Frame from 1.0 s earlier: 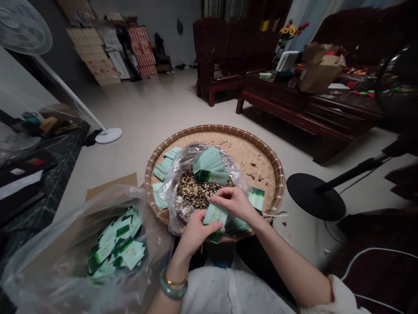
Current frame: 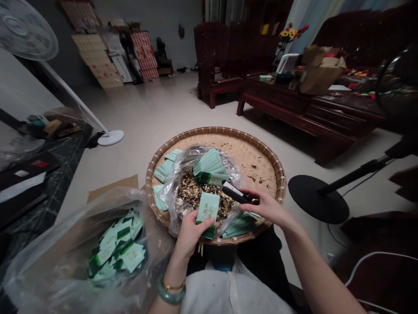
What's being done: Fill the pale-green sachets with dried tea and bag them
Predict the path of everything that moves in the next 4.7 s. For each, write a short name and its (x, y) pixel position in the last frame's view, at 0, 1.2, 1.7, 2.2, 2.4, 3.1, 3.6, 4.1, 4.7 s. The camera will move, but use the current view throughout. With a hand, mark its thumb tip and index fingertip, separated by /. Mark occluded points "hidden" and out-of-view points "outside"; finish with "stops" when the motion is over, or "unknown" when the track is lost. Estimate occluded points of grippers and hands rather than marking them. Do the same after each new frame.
pale-green sachet: (207, 214) (212, 218) (213, 219) (203, 209) (204, 209) (215, 226) (146, 212) hidden hidden
pale-green sachet: hidden hidden hidden hidden hidden hidden (215, 179) (212, 195) (217, 204)
black handheld heat sealer: (239, 195) (228, 198) (228, 198) (231, 196) (233, 198) (253, 200) stops
left hand: (217, 219)/(212, 215) (206, 206)/(214, 207) (210, 210)/(211, 213) (200, 204)/(201, 207) (199, 204)/(200, 205) (212, 216)/(213, 218) (142, 218)/(162, 192) (206, 204)/(206, 194) (210, 209)/(210, 207)
right hand: (238, 206)/(235, 191) (226, 205)/(225, 198) (225, 207)/(224, 199) (232, 206)/(231, 195) (234, 207)/(233, 196) (214, 200)/(221, 210) (226, 182)/(223, 173) (227, 192)/(218, 192) (226, 199)/(220, 188)

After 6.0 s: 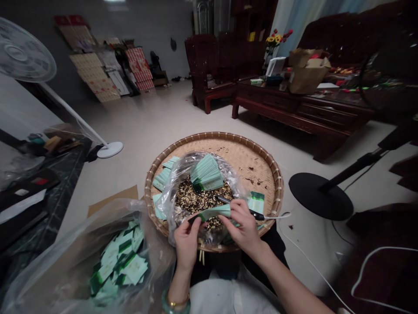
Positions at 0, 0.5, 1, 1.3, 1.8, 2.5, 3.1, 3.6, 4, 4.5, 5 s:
pale-green sachet: (211, 214) (216, 219) (212, 214) (217, 216) (212, 215) (201, 213) (197, 212) (198, 211) (196, 210) (199, 203) (197, 203)
stack of empty pale-green sachets: (206, 173) (206, 173) (206, 173) (206, 173) (206, 173) (200, 173) stops
left hand: (199, 218)/(200, 214) (205, 221)/(206, 217) (208, 222)/(196, 204) (208, 223)/(212, 206) (207, 222)/(211, 207) (202, 216)/(199, 204) (200, 215)/(195, 205) (201, 216)/(196, 204) (199, 214)/(194, 203) (202, 206)/(196, 198) (203, 203)/(193, 194)
right hand: (223, 215)/(220, 219) (220, 224)/(211, 221) (223, 213)/(211, 218) (224, 209)/(214, 219) (218, 212)/(213, 225) (207, 180)/(206, 172) (222, 187)/(209, 184) (216, 193)/(204, 190) (216, 188)/(207, 187) (207, 179)/(205, 176) (202, 191)/(193, 187)

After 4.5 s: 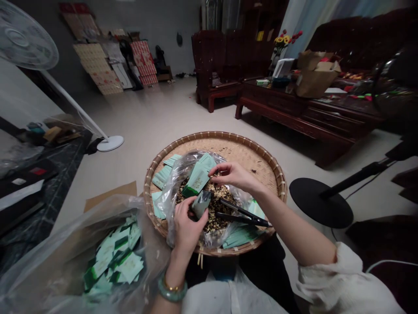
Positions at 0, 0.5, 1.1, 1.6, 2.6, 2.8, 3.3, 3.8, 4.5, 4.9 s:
pale-green sachet: (201, 205) (198, 204) (192, 207) (194, 208) (196, 205) (198, 207) (194, 214) (202, 208) (203, 208) (205, 208)
left hand: (204, 209)/(197, 199) (204, 205)/(194, 195) (201, 206)/(188, 195) (202, 206)/(189, 196) (202, 208)/(192, 197) (202, 209)/(194, 198) (201, 215)/(191, 203) (203, 215)/(197, 200) (212, 216)/(209, 209) (211, 216)/(207, 206)
right hand: (210, 181)/(208, 177) (204, 193)/(196, 189) (213, 191)/(206, 184) (214, 186)/(211, 185) (205, 197)/(200, 186) (206, 195)/(202, 195) (212, 191)/(210, 191) (209, 195)/(212, 198) (206, 211)/(211, 214) (209, 189)/(207, 190)

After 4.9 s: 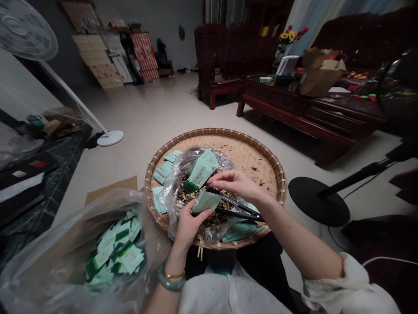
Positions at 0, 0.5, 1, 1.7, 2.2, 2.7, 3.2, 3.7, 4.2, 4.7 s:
pale-green sachet: (206, 202) (203, 218) (206, 210) (210, 216) (204, 208) (207, 209) (209, 210) (208, 208) (209, 202) (210, 207)
black handheld heat sealer: (238, 209) (238, 209) hidden hidden (228, 208) (239, 194) (221, 192) (223, 189) (239, 193) (226, 190)
left hand: (212, 210)/(208, 201) (209, 220)/(205, 210) (205, 205)/(206, 202) (219, 214)/(214, 205) (213, 209)/(209, 204) (216, 211)/(211, 206) (215, 214)/(212, 211) (204, 210)/(202, 216) (201, 207)/(199, 217) (204, 210)/(202, 218)
right hand: (211, 184)/(209, 185) (212, 232)/(203, 210) (207, 202)/(211, 204) (203, 197)/(210, 202) (225, 215)/(224, 198) (234, 203)/(231, 191) (219, 196)/(216, 190) (220, 193)/(219, 190) (230, 186)/(226, 188) (225, 195)/(223, 189)

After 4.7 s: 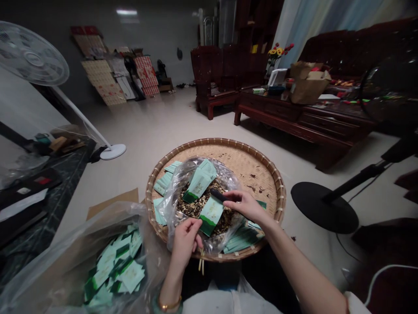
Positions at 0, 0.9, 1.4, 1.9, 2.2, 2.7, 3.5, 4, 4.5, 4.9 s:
pale-green sachet: hidden hidden (201, 187) (201, 186) (203, 191) (206, 193) (212, 199) (210, 204) (203, 207) (192, 208)
black handheld heat sealer: (224, 198) (227, 196) (228, 199) (228, 195) (236, 201) stops
left hand: (203, 219)/(202, 227) (184, 211)/(185, 205) (194, 197)/(193, 188) (194, 197)/(197, 194) (196, 198)/(196, 197) (197, 200)/(196, 198) (197, 201)/(200, 197) (207, 212)/(198, 194) (202, 213)/(201, 201) (194, 213)/(189, 200)
right hand: (223, 203)/(222, 198) (226, 206)/(227, 195) (229, 207)/(230, 195) (224, 198)/(223, 186) (214, 193)/(209, 181) (215, 191)/(214, 193) (213, 206)/(211, 204) (215, 203)/(209, 207) (226, 202)/(219, 203) (228, 222)/(218, 205)

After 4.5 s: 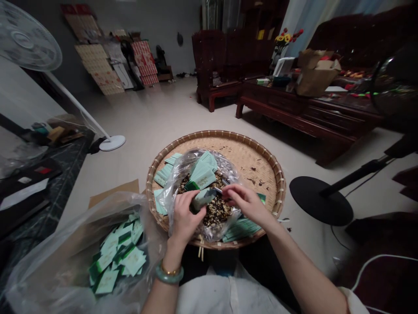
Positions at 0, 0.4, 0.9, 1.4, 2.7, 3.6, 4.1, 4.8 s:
pale-green sachet: (203, 199) (191, 199) (190, 200) (191, 199) (199, 199) (194, 203) stops
left hand: (202, 204)/(201, 193) (194, 204)/(189, 192) (193, 205)/(188, 192) (194, 205)/(189, 192) (200, 203)/(197, 189) stops
right hand: (227, 194)/(219, 195) (227, 213)/(217, 197) (218, 210)/(212, 198) (219, 206)/(213, 195) (211, 193)/(200, 182) (217, 196)/(212, 196) (226, 212)/(218, 204) (223, 196)/(219, 193)

